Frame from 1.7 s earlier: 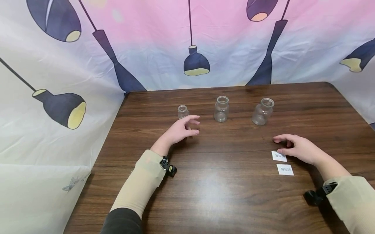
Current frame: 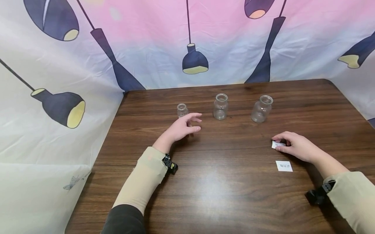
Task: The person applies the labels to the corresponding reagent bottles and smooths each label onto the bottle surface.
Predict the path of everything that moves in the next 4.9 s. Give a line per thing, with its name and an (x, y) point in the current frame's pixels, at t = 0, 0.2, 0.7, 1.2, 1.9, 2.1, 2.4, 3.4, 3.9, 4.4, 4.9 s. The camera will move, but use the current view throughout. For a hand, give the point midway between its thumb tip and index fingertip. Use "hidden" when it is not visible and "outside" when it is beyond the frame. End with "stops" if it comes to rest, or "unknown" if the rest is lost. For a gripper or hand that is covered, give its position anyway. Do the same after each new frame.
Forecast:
white printed label: (278, 145) (277, 144) (267, 135) (249, 127) (230, 124) (227, 124) (226, 123) (224, 124) stops
left hand: (196, 122) (199, 121) (204, 121) (210, 124) (217, 125) (218, 125) (218, 124) (217, 125) (216, 124) stops
right hand: (270, 144) (269, 143) (259, 133) (242, 126) (224, 123) (221, 124) (220, 124) (217, 125) (217, 124) (217, 123) (220, 123)

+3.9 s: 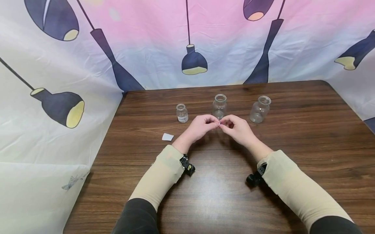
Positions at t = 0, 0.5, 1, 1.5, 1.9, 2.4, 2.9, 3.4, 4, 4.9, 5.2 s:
white label backing paper: hidden hidden (219, 123) (217, 122) (213, 123) (207, 123) (198, 126) (191, 131) (180, 129) (182, 133) (181, 133)
left hand: (215, 124) (214, 124) (212, 124) (207, 124) (203, 124) (196, 125) (188, 128) (180, 131) (169, 131) (182, 125) (195, 124)
right hand: (216, 125) (216, 124) (219, 123) (223, 121) (225, 120) (227, 119) (228, 120) (228, 121) stops

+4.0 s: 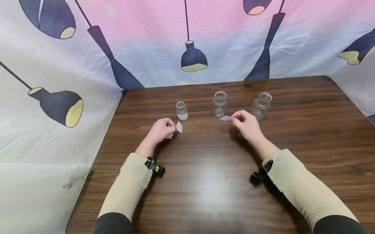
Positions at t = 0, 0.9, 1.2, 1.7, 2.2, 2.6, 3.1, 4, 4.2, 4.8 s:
left hand: (169, 129) (182, 124) (194, 122) (210, 121) (213, 121) (212, 119) (210, 116) stops
right hand: (228, 119) (228, 119) (225, 120) (223, 123) (222, 124) (223, 123) (220, 122) (222, 114) stops

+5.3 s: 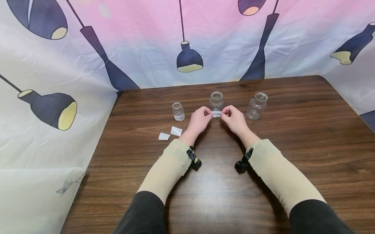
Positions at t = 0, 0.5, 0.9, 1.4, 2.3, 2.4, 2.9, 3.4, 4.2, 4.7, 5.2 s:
left hand: (207, 114) (208, 113) (207, 113) (207, 113) (204, 107) (204, 105) (207, 103) (207, 105) (205, 107) stops
right hand: (218, 113) (218, 113) (218, 112) (218, 111) (219, 105) (218, 105) (215, 104) (215, 105) stops

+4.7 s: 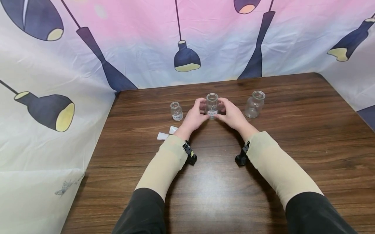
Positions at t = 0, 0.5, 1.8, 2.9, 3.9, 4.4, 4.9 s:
left hand: (204, 107) (202, 107) (200, 105) (195, 113) (192, 120) stops
right hand: (211, 107) (213, 107) (219, 107) (239, 116) (259, 128) (264, 135) (268, 143)

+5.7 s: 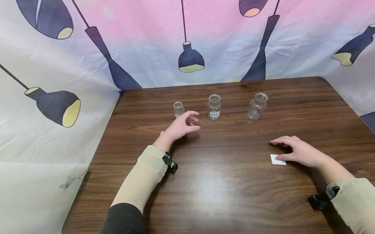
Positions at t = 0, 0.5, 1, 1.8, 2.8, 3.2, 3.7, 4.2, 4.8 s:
white printed label: (278, 159) (276, 154) (274, 149) (267, 142) (238, 128) (229, 125) (222, 123) (219, 122) (216, 124)
left hand: (195, 121) (195, 121) (196, 120) (200, 120) (208, 124) stops
right hand: (269, 150) (269, 149) (267, 148) (259, 142) (231, 127) (222, 124) (216, 123) unknown

